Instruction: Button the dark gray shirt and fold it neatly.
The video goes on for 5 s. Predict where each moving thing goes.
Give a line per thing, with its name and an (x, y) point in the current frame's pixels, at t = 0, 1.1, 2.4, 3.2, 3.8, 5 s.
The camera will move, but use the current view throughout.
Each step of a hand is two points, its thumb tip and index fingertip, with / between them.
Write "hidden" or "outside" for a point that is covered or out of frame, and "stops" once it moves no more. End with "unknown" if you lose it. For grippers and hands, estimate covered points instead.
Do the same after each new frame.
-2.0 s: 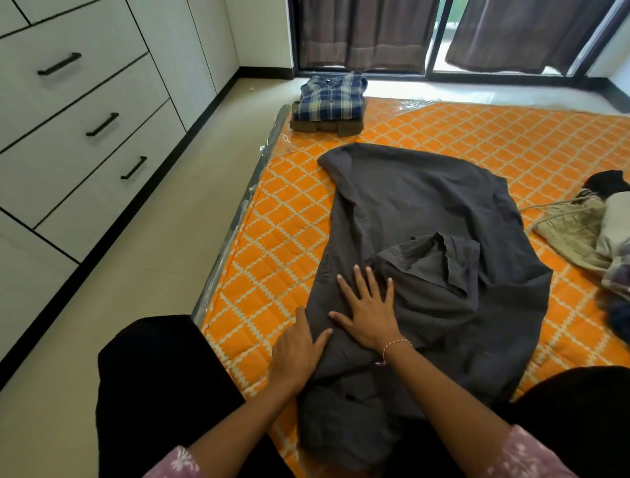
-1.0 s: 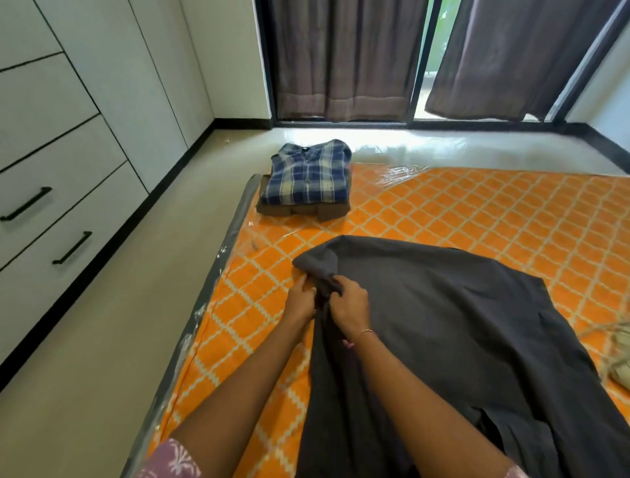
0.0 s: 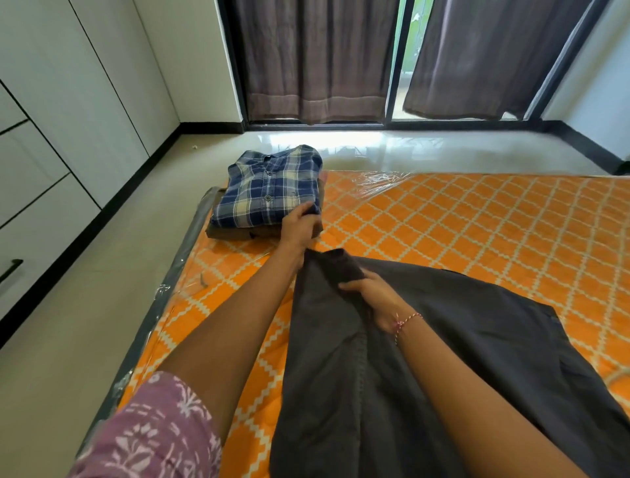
dark gray shirt: (428, 404) outside outside outside outside outside
left hand: (318, 220)/(320, 208) (295, 462)/outside outside outside outside outside
right hand: (340, 285)/(332, 271) (341, 452)/(350, 462) outside outside outside outside

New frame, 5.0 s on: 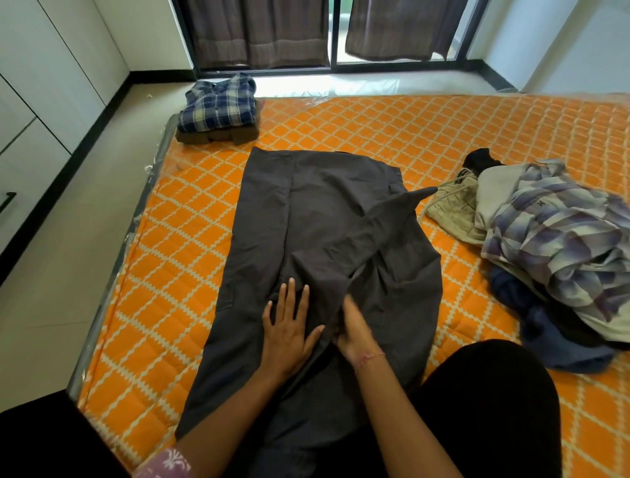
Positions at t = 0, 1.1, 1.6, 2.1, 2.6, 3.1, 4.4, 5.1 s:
dark gray shirt: (330, 276) hidden hidden (330, 235) (329, 255) (320, 277) (315, 275) (306, 271)
left hand: (318, 321)/(302, 283) (329, 343)/(312, 300) unknown

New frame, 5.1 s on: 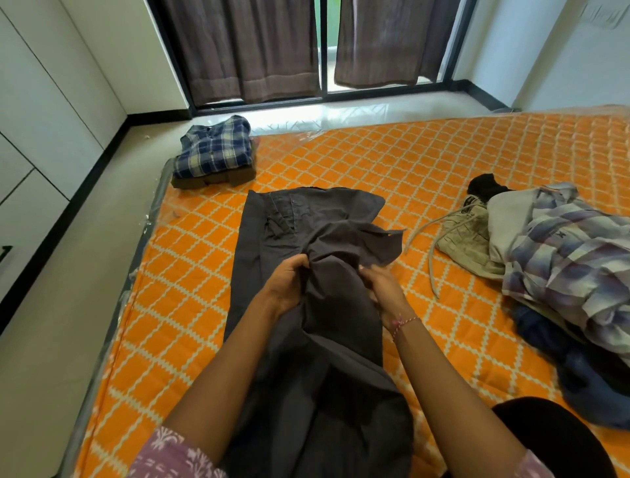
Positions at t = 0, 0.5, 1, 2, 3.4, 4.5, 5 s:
dark gray shirt: (315, 330) (283, 362) (287, 368) (285, 378) (287, 345) (296, 281) (296, 280)
left hand: (309, 266)/(319, 263) (198, 296)/(212, 281) (128, 330)/(162, 312) (263, 354)/(248, 335) (296, 297)/(287, 276) (281, 209)/(284, 214) (278, 202)/(284, 213)
right hand: (362, 259)/(355, 262) (203, 289)/(214, 255) (293, 378)/(295, 361) (302, 429)/(275, 390) (316, 315)/(312, 309) (326, 193)/(326, 181) (307, 187)/(308, 184)

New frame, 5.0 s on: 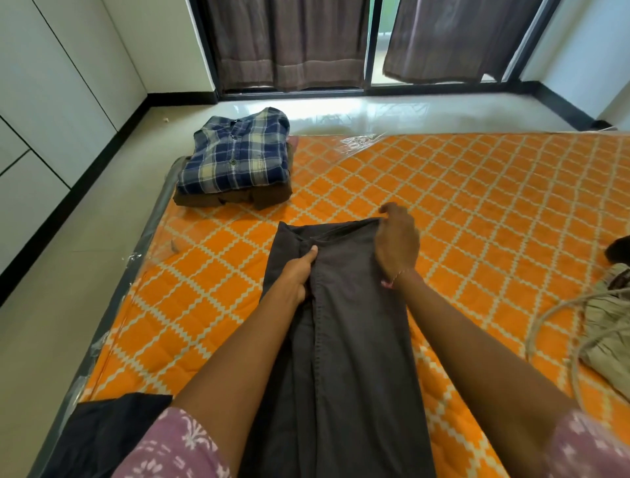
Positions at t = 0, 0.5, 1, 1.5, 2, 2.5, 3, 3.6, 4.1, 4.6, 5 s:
dark gray shirt: (340, 375) (335, 417) outside outside outside outside outside outside outside outside outside
left hand: (321, 245)/(327, 260) (301, 347)/(294, 316) outside/(85, 463) outside outside outside outside outside outside outside outside
right hand: (369, 230)/(368, 223) (311, 312)/(327, 281) (293, 461)/(316, 405) outside outside outside outside outside outside outside outside/(44, 443)

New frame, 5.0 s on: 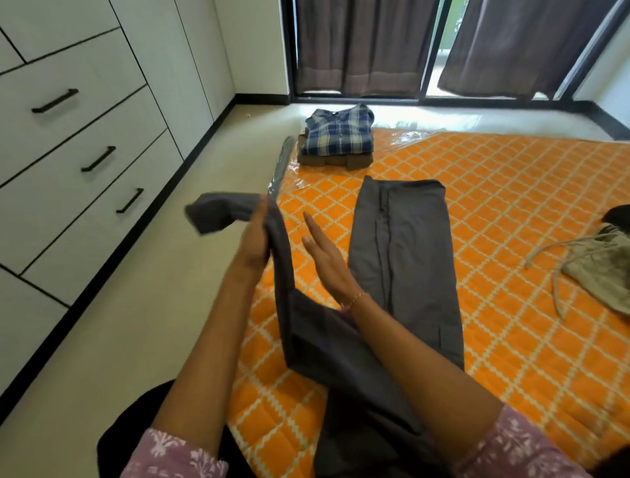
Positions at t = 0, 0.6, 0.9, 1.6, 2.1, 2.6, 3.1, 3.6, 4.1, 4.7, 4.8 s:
dark gray shirt: (399, 330) (411, 268) (400, 279) (406, 303) (404, 333) (404, 330) (400, 285) (395, 274) (400, 270) (404, 342) (405, 342)
left hand: (292, 188)/(308, 198) (453, 172)/(404, 178) (390, 233)/(380, 238) (374, 264)/(367, 273) (366, 287)/(353, 285) (404, 314)/(384, 285) (391, 253)/(378, 229) (381, 209)/(347, 191) (384, 193)/(380, 180) (336, 298)/(351, 295) (350, 289)/(358, 289)
right hand: (310, 231)/(310, 213) (437, 184)/(416, 199) (428, 214)/(416, 217) (381, 332)/(401, 330) (430, 400)/(423, 383) (398, 391)/(403, 381) (401, 236)/(396, 219) (410, 208)/(445, 201) (436, 190)/(436, 185) (482, 320)/(445, 308) (482, 297)/(454, 289)

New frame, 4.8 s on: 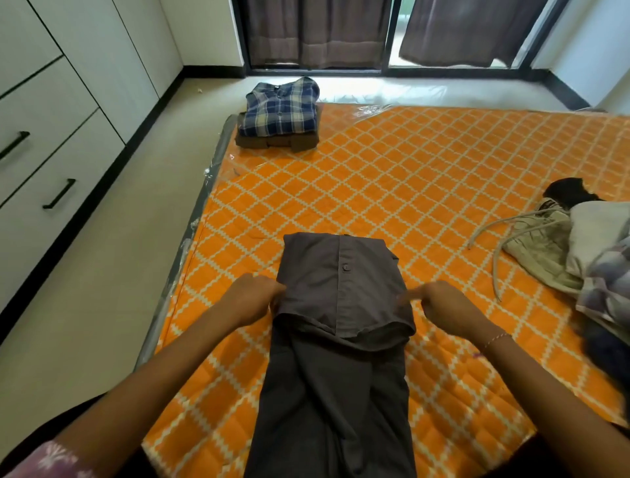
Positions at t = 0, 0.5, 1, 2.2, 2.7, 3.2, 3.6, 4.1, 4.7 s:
dark gray shirt: (340, 340) (338, 339) (336, 333) (338, 340) (339, 357) (339, 381) (339, 386) (346, 303) (346, 302)
left hand: (281, 288)/(290, 287) (382, 300)/(360, 267) (384, 281)/(363, 260) (282, 232)/(275, 224) (341, 333)/(329, 299) (268, 410)/(287, 356) (292, 405)/(311, 377) (298, 278)/(301, 297) (294, 264)/(290, 260)
right hand: (418, 287)/(391, 279) (409, 264)/(403, 256) (390, 250)/(388, 251) (287, 311)/(302, 277) (345, 325)/(350, 296) (419, 459)/(390, 376) (374, 419)/(363, 378) (392, 279)/(383, 293) (400, 277)/(411, 260)

